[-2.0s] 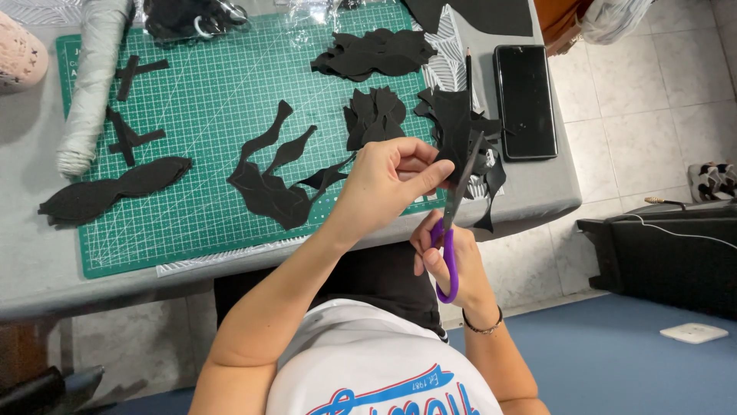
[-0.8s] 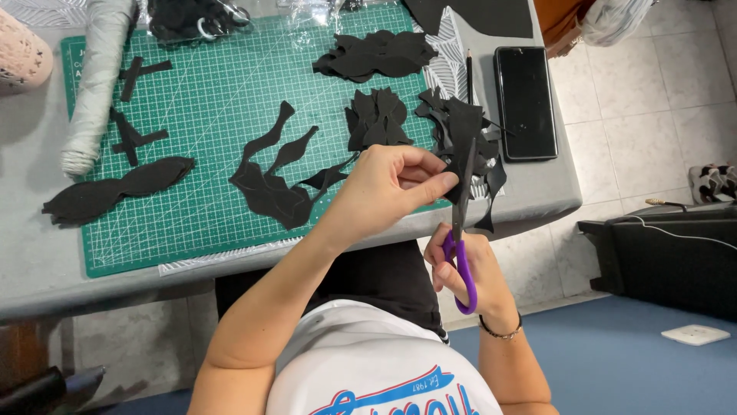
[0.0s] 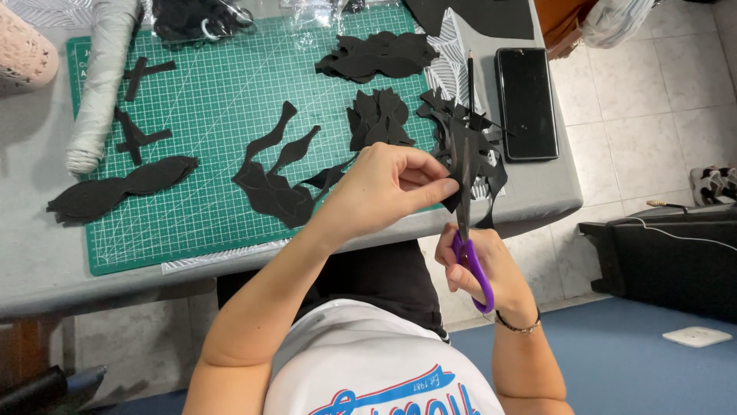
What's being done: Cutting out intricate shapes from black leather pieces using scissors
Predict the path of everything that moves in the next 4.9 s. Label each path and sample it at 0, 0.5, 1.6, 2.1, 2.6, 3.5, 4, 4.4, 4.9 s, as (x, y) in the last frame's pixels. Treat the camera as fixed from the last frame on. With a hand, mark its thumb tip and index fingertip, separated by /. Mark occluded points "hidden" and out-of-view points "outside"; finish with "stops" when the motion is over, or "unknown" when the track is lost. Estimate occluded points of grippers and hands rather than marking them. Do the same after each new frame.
small black leather piece: (464, 164) (464, 169) (464, 166) (470, 171) (464, 174) (460, 171) (458, 173) (463, 184) (465, 186)
left hand: (452, 187)/(451, 185) (449, 187)/(456, 188) (449, 168)/(449, 171) (457, 179)/(454, 178) (457, 182)/(453, 184) (455, 179)/(449, 183) (455, 162)/(450, 166) (458, 175)/(450, 179) (462, 178)/(457, 179)
right hand: (440, 268)/(449, 266) (447, 273)/(449, 265) (437, 271)/(441, 267) (436, 263)/(439, 256) (435, 260)/(436, 253) (425, 251)/(430, 255) (424, 256)/(429, 259) (432, 263)/(424, 250) (431, 263)/(428, 255)

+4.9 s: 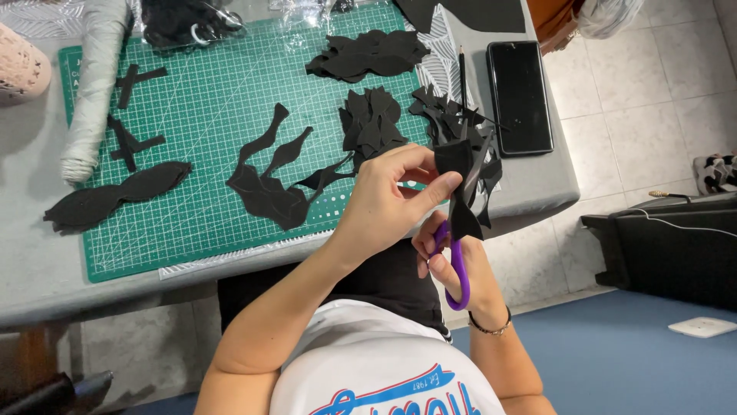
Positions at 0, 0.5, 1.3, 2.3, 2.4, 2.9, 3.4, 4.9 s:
purple-handled scissors: (455, 222) (454, 224) (465, 223) (476, 213) (478, 206) (495, 174) (534, 151) (464, 208)
small black leather piece: (458, 184) (458, 181) (459, 192) (463, 185) (463, 179) (460, 141) (464, 150) (432, 140)
left hand: (455, 176)/(450, 177) (456, 171)/(449, 178) (459, 184)/(453, 187) (466, 173)/(460, 179) (467, 168)/(461, 175) (450, 141)/(450, 142) (447, 156)/(461, 136) (466, 151)/(461, 167)
right hand: (427, 262)/(425, 253) (430, 256)/(428, 258) (443, 259)/(445, 265) (451, 242)/(453, 254) (452, 235)/(457, 249) (462, 197)/(460, 211) (488, 163)/(483, 164) (431, 239)/(440, 242)

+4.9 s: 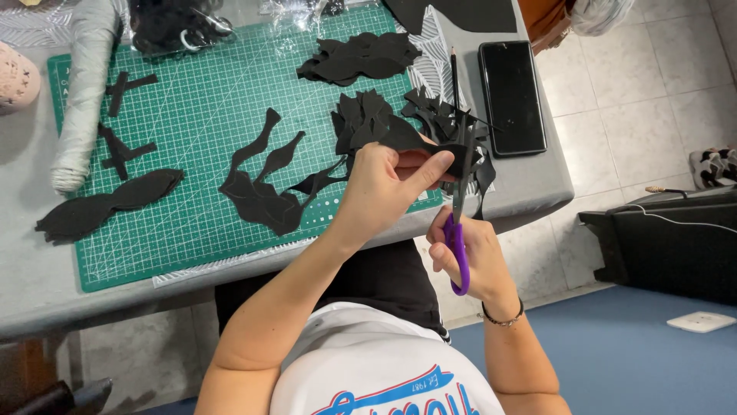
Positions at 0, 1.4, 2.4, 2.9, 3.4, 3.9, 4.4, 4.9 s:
purple-handled scissors: (457, 211) (452, 212) (473, 197) (461, 210) (433, 222) (390, 199) (336, 220) (373, 189)
small black leather piece: (421, 145) (429, 175) (357, 125) hidden hidden hidden hidden hidden
large black leather piece with wavy strips: (264, 196) (264, 196) (264, 196) (264, 196) (260, 201) (294, 227) (278, 260) (273, 216)
left hand: (456, 155)/(452, 171) (465, 170)/(457, 173) (370, 136)/(365, 145) (288, 128)/(253, 102) (259, 202)/(242, 166) (294, 242)/(268, 231) (302, 278)/(286, 269) (299, 231)/(298, 235)
right hand: (424, 243)/(434, 246) (427, 233)/(420, 241) (463, 212)/(447, 233) (441, 230)/(443, 246) (412, 245)/(415, 260) (332, 215)/(349, 215) (309, 259)/(304, 251) (327, 223)/(333, 201)

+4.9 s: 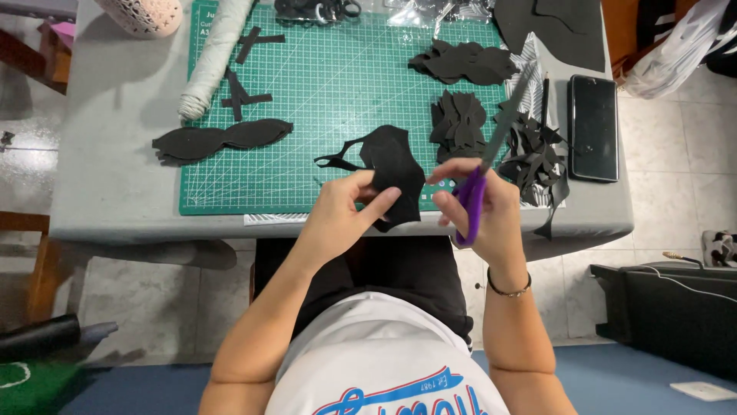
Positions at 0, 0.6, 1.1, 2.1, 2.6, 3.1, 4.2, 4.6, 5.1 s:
purple-handled scissors: (484, 169) (467, 197) (431, 233) (434, 242) (441, 245) (442, 250) stops
large black leather piece with wavy strips: (391, 173) (409, 162) (418, 159) (422, 166) (432, 169) (432, 172) (440, 177) (444, 181) (441, 187)
left hand: (397, 197)/(392, 201) (412, 185)/(408, 188) (420, 182)/(411, 194) (424, 189)/(415, 204) (424, 201)/(419, 211) (424, 202)/(419, 214) (427, 214)/(426, 217) (423, 207)/(415, 222) (423, 212)/(414, 230)
right hand: (430, 193)/(438, 175) (436, 219)/(433, 228) (412, 278)/(410, 265) (416, 283)/(414, 274) (420, 290)/(417, 273) (423, 293)/(426, 285) (432, 298)/(437, 288) (431, 299)/(433, 281) (437, 302)/(442, 286)

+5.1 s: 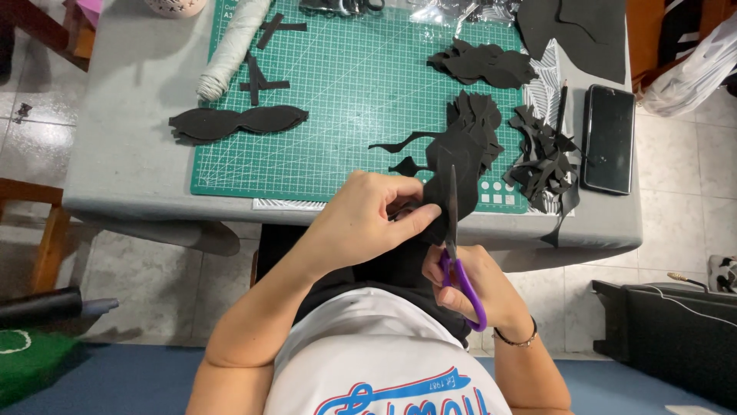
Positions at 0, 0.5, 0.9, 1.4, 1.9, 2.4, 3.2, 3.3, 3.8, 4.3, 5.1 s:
purple-handled scissors: (451, 248) (456, 248) (457, 249) (452, 242) (449, 243) (447, 241) (480, 235) (484, 236) (511, 234) (526, 229) (548, 223)
large black leather piece with wavy strips: (451, 182) (451, 185) (454, 185) (458, 184) (459, 188) (456, 185) (485, 189) (492, 191) (525, 190) (544, 187) (546, 191)
left hand: (431, 206)/(420, 224) (434, 210)/(417, 226) (437, 211)/(431, 221) (443, 200)/(445, 205) (446, 204)/(445, 211) (445, 202)/(443, 208) (493, 198)/(474, 198) (498, 199)/(478, 201) (528, 197)/(509, 202) (547, 185)/(524, 199) (558, 192)/(529, 197)
right hand: (438, 298)/(444, 283) (442, 299)/(449, 288) (440, 301)/(451, 293) (435, 285)/(428, 275) (427, 284)/(430, 278) (424, 277)/(427, 279) (457, 268)/(439, 260) (462, 267)/(442, 259) (489, 261)/(468, 255) (504, 254)/(486, 248) (532, 251)/(499, 256)

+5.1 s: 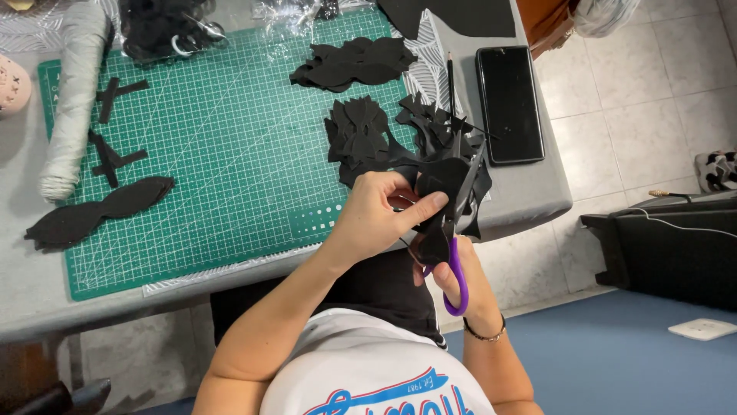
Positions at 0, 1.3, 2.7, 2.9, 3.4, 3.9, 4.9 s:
large black leather piece with wavy strips: (439, 198) (442, 183) (418, 170) (416, 172) (417, 183) (415, 185) (427, 190)
left hand: (448, 199)/(427, 207) (435, 208)/(422, 173) (436, 175)/(416, 182) (429, 188)/(410, 196) (432, 201)/(417, 204) (431, 203)/(418, 205) (443, 192)/(434, 191)
right hand: (435, 270)/(420, 270) (441, 261)/(441, 271) (421, 283)/(426, 274) (431, 291)/(431, 277) (435, 293)/(435, 276) (432, 288)/(442, 279) (431, 281)/(438, 280)

